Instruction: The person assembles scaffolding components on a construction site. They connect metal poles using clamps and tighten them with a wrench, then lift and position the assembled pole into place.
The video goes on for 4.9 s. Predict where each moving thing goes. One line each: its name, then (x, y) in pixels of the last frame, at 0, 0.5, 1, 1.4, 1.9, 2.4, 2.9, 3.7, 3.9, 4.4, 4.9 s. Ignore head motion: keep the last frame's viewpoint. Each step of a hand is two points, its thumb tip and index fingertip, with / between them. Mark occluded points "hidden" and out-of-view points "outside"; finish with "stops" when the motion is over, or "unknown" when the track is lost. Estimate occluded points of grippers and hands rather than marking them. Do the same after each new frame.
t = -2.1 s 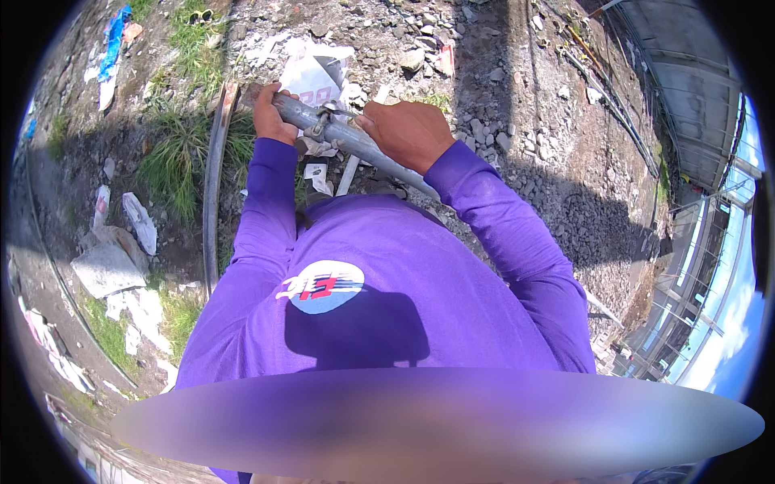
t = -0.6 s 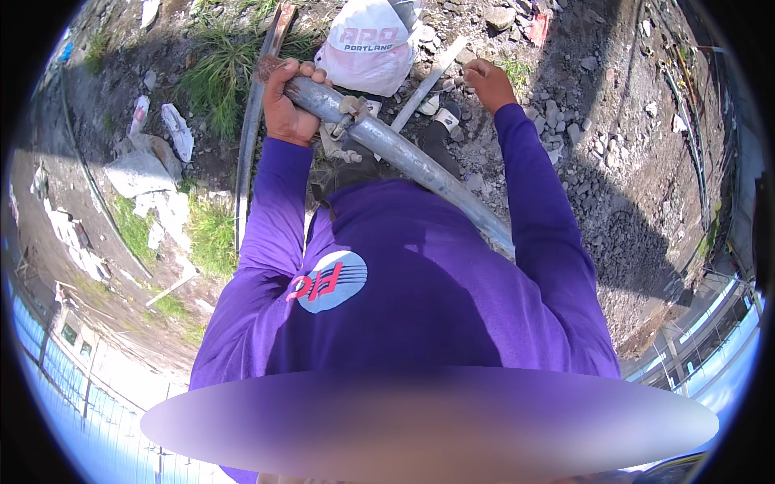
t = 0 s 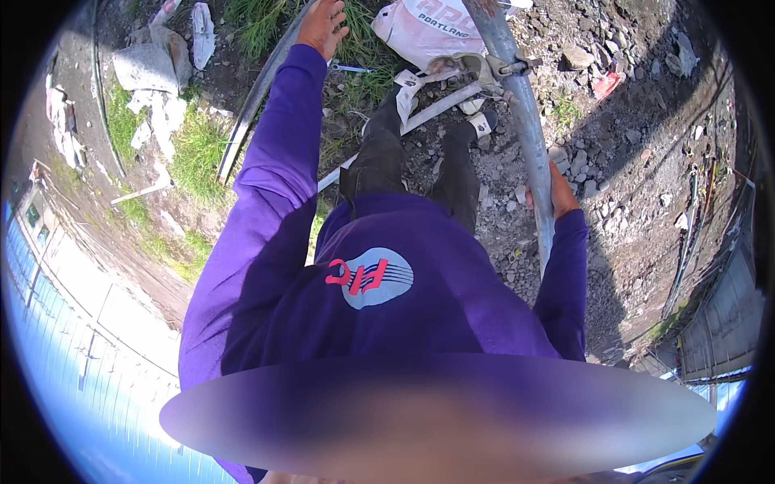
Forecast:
long steel scaffold pole with clamp: (530, 139) (538, 138) (587, 123) (579, 125) (513, 144) (495, 158) (535, 209) (510, 146) (509, 138) (497, 145) (490, 171)
silver ratchet wrench: (350, 69) (350, 69) (353, 73) (344, 78) (332, 95) (486, 129) (552, 162) (565, 174) (567, 177) (519, 130) (507, 141)
left hand: (331, 4)/(336, 2) (331, 91)/(331, 94) (362, 68)/(364, 71) (348, 75)/(350, 73) (341, 101)/(340, 100) (487, 139)/(473, 119) (552, 169)/(547, 154) outside outside outside/(449, 2) (441, 5)/(438, 7)
right hand: (550, 157)/(530, 175) (533, 166)/(524, 195) (522, 160)/(512, 191) (518, 163)/(509, 191) (524, 165)/(500, 184) (530, 175)/(503, 166) (562, 181)/(529, 164) (533, 198)/(528, 161) (540, 199)/(534, 169) (530, 168)/(532, 143) (522, 182)/(529, 165)

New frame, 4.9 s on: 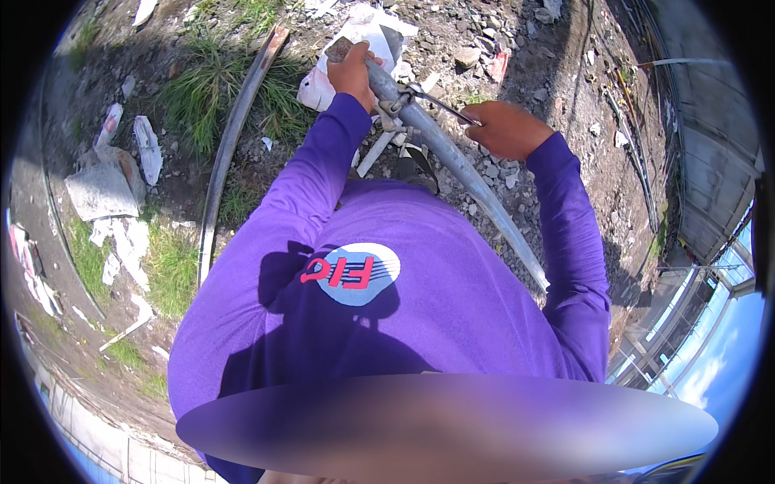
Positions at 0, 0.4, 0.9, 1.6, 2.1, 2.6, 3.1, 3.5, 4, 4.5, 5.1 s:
long steel scaffold pole with clamp: (446, 151) (449, 155) (442, 162) (428, 132) (439, 147) (421, 126) (429, 131) (410, 130) (421, 110) (414, 119) (422, 121)
silver ratchet wrench: (448, 110) (432, 93) (432, 118) (435, 114) (428, 98) (425, 105) (427, 101) (431, 123) (444, 92) (433, 110) (431, 92)
left hand: (365, 45)/(362, 49) (364, 45)/(353, 48) (354, 55)/(349, 54) (361, 43)/(361, 48) (360, 43)/(359, 46) (360, 44)/(360, 48) (361, 42)/(357, 45) (351, 49)/(348, 52) (364, 32)/(356, 33) (356, 37)/(353, 40) (357, 37)/(354, 40)
right hand: (472, 129)/(470, 121) (459, 98)/(467, 97) (455, 131)/(457, 127) (448, 132)/(449, 125) (441, 108)/(447, 105) (438, 126)/(437, 120) (446, 108)/(446, 103) (432, 133)/(444, 130) (457, 105)/(457, 98) (446, 120)/(448, 120) (440, 101)/(447, 101)

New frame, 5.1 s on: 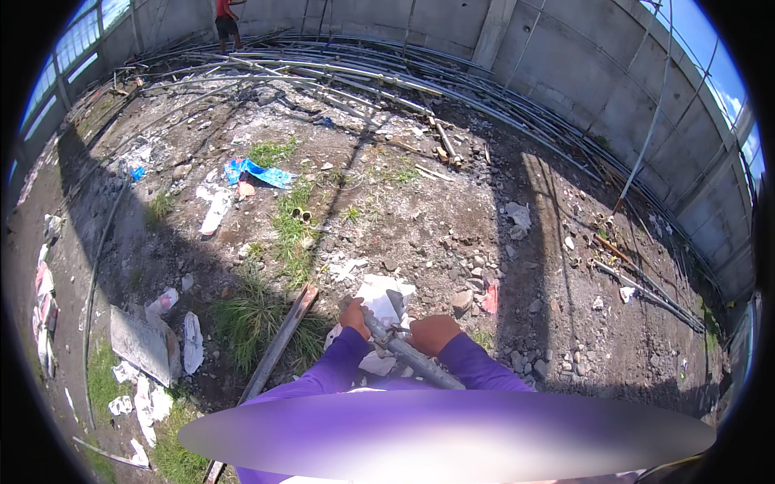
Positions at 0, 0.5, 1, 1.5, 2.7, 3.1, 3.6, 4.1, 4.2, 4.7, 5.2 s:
long steel scaffold pole with clamp: (414, 358) (415, 343) (414, 348) (423, 368) (424, 365) (428, 368) (418, 347) (424, 345) (436, 355) (439, 341) (431, 347)
silver ratchet wrench: (406, 332) (416, 321) (420, 336) (412, 332) (415, 334) (409, 338) (401, 318) (418, 322) (421, 323) (442, 329) (407, 307)
left hand: (360, 298)/(359, 301) (368, 287)/(367, 289) (364, 289)/(363, 294) (355, 288)/(355, 294) (356, 283)/(358, 291) (357, 286)/(359, 295) (366, 286)/(368, 290) (356, 280)/(371, 280) (358, 280)/(375, 280) (362, 271)/(377, 281) (351, 276)/(369, 286)
right hand: (412, 336)/(420, 336) (429, 328)/(429, 324) (429, 350)/(431, 347) (424, 344)/(424, 341) (426, 349)/(429, 347) (420, 330)/(419, 349) (384, 286)/(384, 297) (335, 253)/(334, 252) (351, 270)/(347, 264) (475, 336)/(470, 334) (397, 276)/(397, 277)

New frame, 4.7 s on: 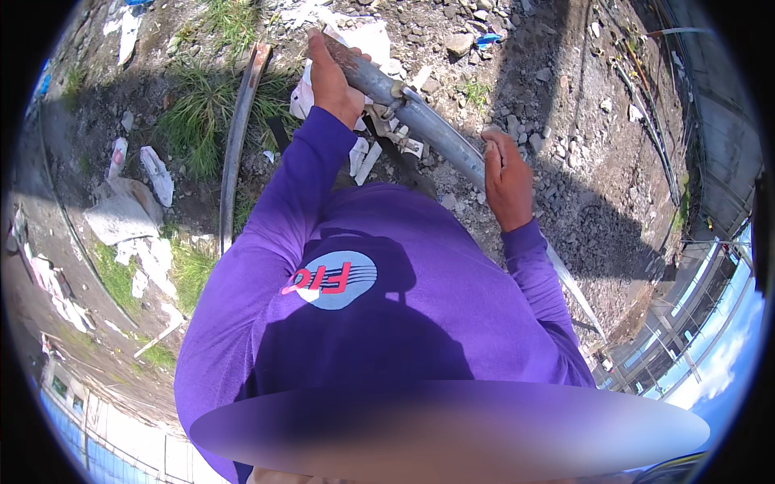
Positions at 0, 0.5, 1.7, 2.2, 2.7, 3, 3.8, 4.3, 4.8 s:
long steel scaffold pole with clamp: (438, 137) (428, 150) (442, 154) (547, 254) (467, 154) (456, 159) (429, 138) stops
silver ratchet wrench: (446, 125) (390, 72) (383, 82) (391, 109) (447, 109) (444, 108) (432, 105) (423, 105) (434, 93)
left hand: (310, 36)/(340, 43) (290, 54)/(325, 58) (391, 102)/(391, 95) (371, 81)/(375, 77) (361, 53)/(384, 71) (356, 72)/(373, 91) (366, 81)/(380, 85) (371, 90)/(385, 89) (381, 111)/(377, 101)
right hand: (493, 149)/(486, 141) (373, 29)/(373, 28) outside (294, 165)/(279, 155) (476, 118)/(472, 109) (467, 104)/(462, 98) (452, 121)/(450, 116) (451, 120)/(451, 118) (455, 119)/(450, 105)

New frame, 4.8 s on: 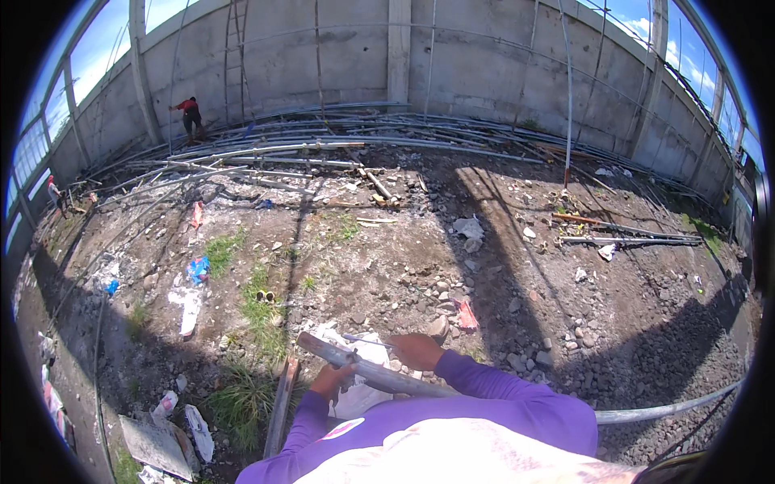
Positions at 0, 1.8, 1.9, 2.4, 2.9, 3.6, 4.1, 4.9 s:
long steel scaffold pole with clamp: (397, 382) (386, 381) (386, 381) (393, 385) (407, 395) (396, 385) stops
silver ratchet wrench: (375, 342) (356, 326) (355, 337) (352, 343) (346, 346) (360, 337) (350, 346) (347, 346)
right hand: (393, 352)/(391, 348) (355, 339)/(365, 348) (355, 350)/(370, 357) (352, 357)/(369, 361) (353, 361)/(362, 367) (360, 354)/(364, 361) (363, 362)/(361, 366) (362, 365)/(363, 368)

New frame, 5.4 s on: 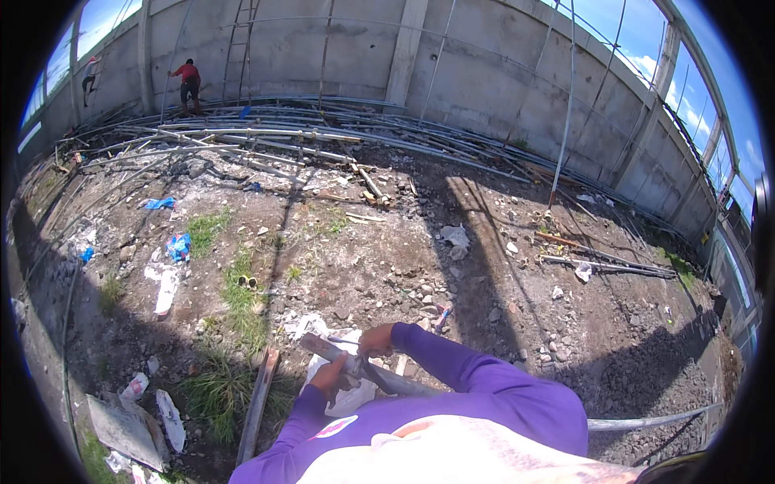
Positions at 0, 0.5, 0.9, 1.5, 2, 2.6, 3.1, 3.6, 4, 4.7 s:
long steel scaffold pole with clamp: (396, 385) (395, 384) (389, 383) (371, 372) (392, 380) (395, 384) (379, 371) (396, 379) (400, 377) (410, 383)
silver ratchet wrench: (346, 341) (349, 344) (347, 346) (350, 344) (354, 329) (387, 351) (379, 354) (359, 351) (353, 330) (366, 323)
left hand: (343, 355)/(352, 368) (345, 357)/(350, 370) (348, 361)/(350, 370) (343, 352)/(357, 365) (354, 365)/(359, 365) stops
right hand: (369, 356)/(371, 357) (360, 358)/(366, 363) (367, 362)/(368, 363) (374, 351)/(360, 359) (364, 342)/(363, 342) (401, 358)/(405, 358) (397, 361)/(389, 356) (352, 351)/(348, 350) (331, 314)/(327, 305) (362, 308)/(368, 305)

